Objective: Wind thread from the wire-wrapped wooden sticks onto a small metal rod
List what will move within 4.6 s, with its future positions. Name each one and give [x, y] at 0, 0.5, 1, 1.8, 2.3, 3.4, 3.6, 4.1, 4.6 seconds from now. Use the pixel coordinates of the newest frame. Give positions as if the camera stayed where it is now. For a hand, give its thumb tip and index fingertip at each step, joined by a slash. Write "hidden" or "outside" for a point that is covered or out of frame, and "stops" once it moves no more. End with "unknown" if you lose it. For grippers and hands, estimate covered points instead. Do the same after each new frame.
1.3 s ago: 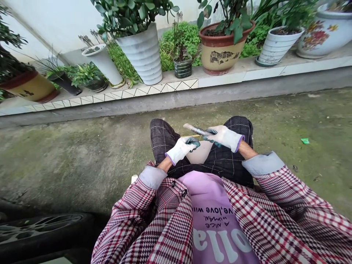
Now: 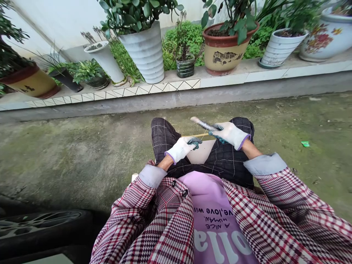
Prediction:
wire-wrapped wooden stick: [209, 128] [207, 131] [205, 134] [205, 135] [205, 135] [203, 144] [204, 136] [204, 147] [204, 142]

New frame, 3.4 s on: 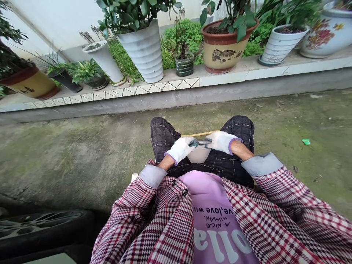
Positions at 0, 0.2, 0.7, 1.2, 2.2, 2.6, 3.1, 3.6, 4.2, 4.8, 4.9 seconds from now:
wire-wrapped wooden stick: [202, 143] [203, 135] [204, 146] [203, 141] [204, 138] [205, 137] [203, 147] [201, 146] [208, 133] stops

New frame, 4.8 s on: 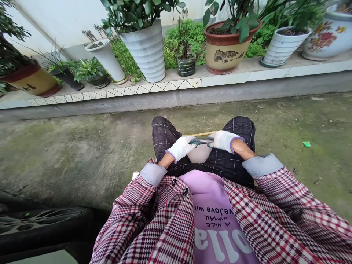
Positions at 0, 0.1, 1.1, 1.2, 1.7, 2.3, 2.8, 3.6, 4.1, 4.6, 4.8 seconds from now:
wire-wrapped wooden stick: [207, 133] [207, 133] [203, 144] [205, 137] [205, 150] [206, 131] [202, 125] [200, 133] [203, 132] [200, 130] [202, 134]
left hand: [196, 145]/[199, 144] [196, 145]/[201, 144] [196, 145]/[198, 144] [196, 145]/[199, 143] [194, 143]/[197, 143] [193, 140]/[197, 138] [192, 130]/[194, 130] [193, 137]/[193, 136] [197, 132]/[195, 133] [194, 132]/[193, 134] [195, 134]/[197, 128]

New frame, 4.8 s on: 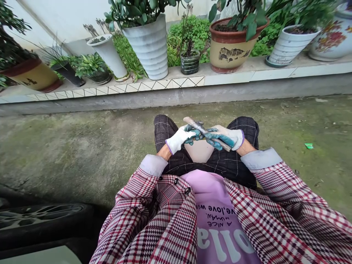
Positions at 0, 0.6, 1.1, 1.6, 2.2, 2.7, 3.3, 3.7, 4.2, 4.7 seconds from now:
wire-wrapped wooden stick: [206, 133] [201, 127] [212, 127] [206, 138] [212, 129] [206, 140] [210, 133] [211, 128] [212, 123] [204, 144]
left hand: [199, 134]/[201, 127] [197, 128]/[196, 128] [200, 134]/[200, 135] [199, 142]/[201, 142] [197, 137]/[199, 138] [198, 141]/[199, 142] [197, 137]/[198, 137] [197, 143]/[199, 144] [197, 137]/[200, 135] [196, 137]/[198, 137]
right hand: [204, 136]/[208, 140] [200, 132]/[204, 134] [208, 130]/[209, 132] [207, 141]/[210, 140] [210, 131]/[208, 134] [204, 136]/[203, 136] [208, 138]/[208, 138] unknown

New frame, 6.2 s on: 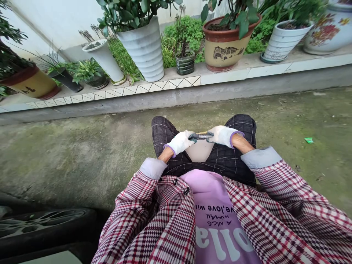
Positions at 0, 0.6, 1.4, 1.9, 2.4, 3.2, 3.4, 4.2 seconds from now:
wire-wrapped wooden stick: [203, 136] [209, 119] [203, 138] [204, 130] [202, 121] [202, 126] [204, 122] [203, 138]
left hand: [194, 141]/[197, 140] [190, 132]/[192, 133] [195, 137]/[197, 139] [188, 132]/[191, 131] [192, 127]/[195, 127] [192, 132]/[193, 132] [193, 128]/[195, 128] [192, 136]/[194, 135]
right hand: [207, 141]/[208, 139] [209, 122]/[206, 121] [206, 143]/[204, 143] [206, 134]/[208, 134] [201, 124]/[202, 126] [205, 131]/[207, 131] [202, 126]/[203, 127] [207, 141]/[208, 140]

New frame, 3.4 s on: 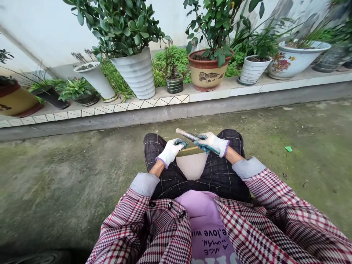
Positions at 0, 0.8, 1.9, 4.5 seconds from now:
wire-wrapped wooden stick: [195, 139] [195, 154] [193, 140] hidden
left hand: [185, 145]/[187, 145] [185, 152]/[187, 152] [184, 146]/[186, 145] [205, 170]/[207, 155]
right hand: [194, 143]/[195, 144] [199, 157]/[201, 155] [196, 144]/[198, 145] unknown

